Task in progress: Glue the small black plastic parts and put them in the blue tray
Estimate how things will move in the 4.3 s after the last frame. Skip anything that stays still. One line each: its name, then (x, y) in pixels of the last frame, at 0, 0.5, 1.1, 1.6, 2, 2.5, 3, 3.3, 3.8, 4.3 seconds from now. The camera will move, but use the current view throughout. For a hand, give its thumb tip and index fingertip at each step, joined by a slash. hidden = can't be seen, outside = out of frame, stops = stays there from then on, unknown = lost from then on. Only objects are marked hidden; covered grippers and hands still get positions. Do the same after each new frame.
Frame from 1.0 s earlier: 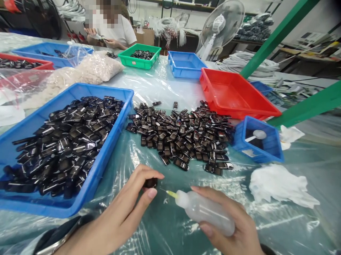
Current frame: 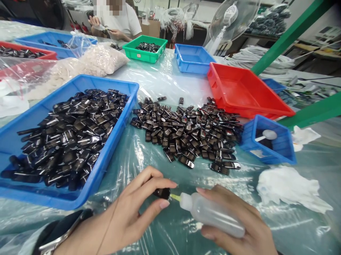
translucent glue bottle with yellow nozzle: (213, 215) (213, 215) (211, 214) (212, 213) (210, 213) (211, 215) (212, 215) (211, 215) (211, 180) (210, 177)
small black plastic part: (162, 193) (163, 196) (162, 195) (160, 192) (161, 195) (162, 202) (162, 202) (162, 201) (154, 176) (155, 180)
left hand: (164, 197)/(177, 189) (165, 202)/(178, 192) (165, 201)/(177, 193) (164, 194)/(176, 187) (165, 201)/(177, 187) (168, 208)/(179, 200) (169, 211)/(178, 199) (167, 207)/(177, 197) (152, 171)/(162, 178) (159, 180)/(167, 174)
right hand: (200, 227)/(197, 192) (201, 229)/(196, 194) (201, 227)/(195, 194) (200, 222)/(195, 192) (201, 227)/(195, 194) (206, 230)/(196, 195) (203, 227)/(195, 194) (205, 230)/(196, 196) (205, 187)/(208, 170) (181, 205)/(165, 198)

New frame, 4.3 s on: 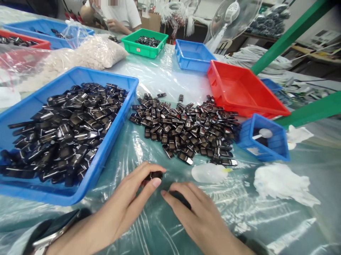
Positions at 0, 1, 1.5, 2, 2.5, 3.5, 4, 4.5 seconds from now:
translucent glue bottle with yellow nozzle: (209, 174) (209, 174) (209, 174) (209, 174) (209, 174) (201, 176) (201, 179) (201, 181)
small black plastic part: (155, 176) (166, 207) (170, 215) (177, 244) hidden hidden hidden hidden
small black plastic part: hidden hidden hidden hidden hidden (171, 176) (160, 173) (160, 185)
left hand: (159, 176)/(167, 170) (175, 221)/(181, 209) (178, 226)/(181, 217) (178, 254)/(190, 238) (117, 156)/(117, 122) (167, 176)/(168, 177) (165, 174)/(167, 180) (169, 182)/(160, 194)
right hand: (180, 200)/(164, 194) (182, 216)/(183, 208) (182, 224)/(185, 214) outside/(179, 215) (250, 239)/(252, 207) (198, 183)/(198, 166) (195, 184)/(195, 170) (195, 186)/(195, 172)

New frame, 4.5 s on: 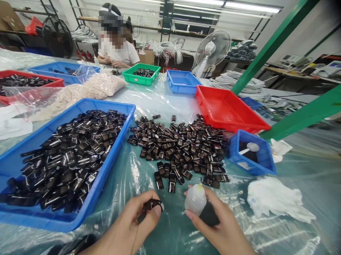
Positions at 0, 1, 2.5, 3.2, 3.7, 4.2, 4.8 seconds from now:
translucent glue bottle with yellow nozzle: (196, 200) (200, 218) (195, 220) (195, 220) (194, 219) (195, 219) (193, 214)
small black plastic part: (155, 205) (153, 193) (153, 202) (154, 204) (153, 204) (155, 203) (155, 198)
left hand: (162, 202)/(155, 216) (156, 196)/(158, 191) (158, 207)/(161, 201) (158, 210)/(160, 203) (158, 210)/(161, 203) (151, 196)/(160, 200) (152, 199)/(158, 188)
right hand: (190, 206)/(189, 191) (194, 225)/(188, 202) (187, 233)/(184, 204) (186, 231)/(184, 205) (188, 230)/(185, 206) (188, 233)/(185, 205) (188, 227)/(183, 201)

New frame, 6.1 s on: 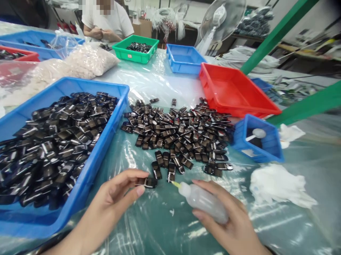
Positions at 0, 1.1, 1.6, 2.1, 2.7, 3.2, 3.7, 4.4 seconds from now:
translucent glue bottle with yellow nozzle: (204, 202) (205, 185) (205, 185) (205, 185) (205, 185) (205, 185) (205, 185) (198, 187)
small black plastic part: (147, 182) (152, 203) (150, 210) (141, 190) (147, 196) (151, 211) hidden hidden
small black plastic part: (157, 170) (157, 170) (157, 170) (157, 170) (157, 170) (157, 170) (157, 170) (153, 181)
crumpled white tissue: (280, 186) (337, 224) (327, 212) (319, 203) stops
left hand: (146, 185)/(149, 178) (150, 198)/(152, 201) (148, 197)/(150, 208) (140, 182)/(145, 187) (143, 188)/(149, 192) (147, 199)/(153, 208) unknown
right hand: (194, 205)/(193, 183) outside unknown

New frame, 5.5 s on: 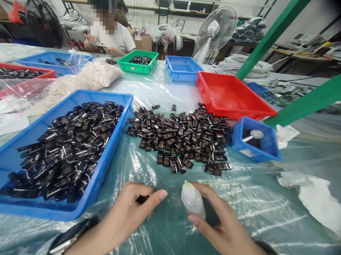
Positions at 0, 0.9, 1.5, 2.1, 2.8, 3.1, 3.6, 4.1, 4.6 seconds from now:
translucent glue bottle with yellow nozzle: (193, 200) (200, 208) (198, 209) (196, 209) (196, 208) (196, 207) (197, 207) (200, 206) (201, 206)
small black plastic part: (142, 199) (150, 183) (156, 191) (155, 193) (154, 192) (155, 190) (156, 190) (156, 189) (157, 192)
left hand: (164, 189)/(147, 216) (157, 187)/(158, 180) (159, 195)/(165, 189) (160, 197)/(165, 192) (160, 198)/(165, 191) (157, 193)/(166, 185) (158, 192)/(166, 184) (157, 192)/(163, 181) (158, 195)/(164, 186)
right hand: (189, 209)/(187, 187) (194, 213)/(188, 193) (189, 217)/(185, 194) (187, 218)/(185, 194) (188, 215)/(184, 193) (188, 214)/(185, 192) (187, 214)/(184, 192) (190, 214)/(186, 189) (192, 215)/(186, 189)

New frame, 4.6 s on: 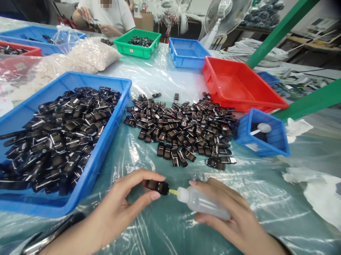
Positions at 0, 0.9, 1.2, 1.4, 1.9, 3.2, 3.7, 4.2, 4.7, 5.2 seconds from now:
translucent glue bottle with yellow nozzle: (205, 203) (207, 193) (209, 170) (208, 169) (208, 169) (208, 169) (204, 174) (201, 176) (201, 197) (204, 196)
small black plastic part: (157, 186) (147, 171) (146, 169) (145, 168) (149, 176) hidden hidden hidden hidden hidden
small black plastic part: hidden hidden hidden hidden hidden hidden (170, 160) (147, 175) (152, 172) (150, 168)
left hand: (158, 190)/(165, 181) (149, 174)/(153, 166) (150, 172)/(151, 165) (151, 171)/(152, 164) (153, 180)/(155, 172) (129, 171)/(133, 137) (161, 163)/(172, 158) (158, 171)/(157, 184) (148, 170)/(163, 167) (157, 173)/(161, 159)
right hand: (194, 210)/(189, 184) (198, 196)/(194, 176) (202, 177)/(211, 160) (212, 182)/(231, 169) (171, 183)/(163, 185) (214, 177)/(253, 154) (194, 177)/(197, 163) (195, 185)/(194, 161) (197, 201)/(192, 179) (199, 195)/(193, 179)

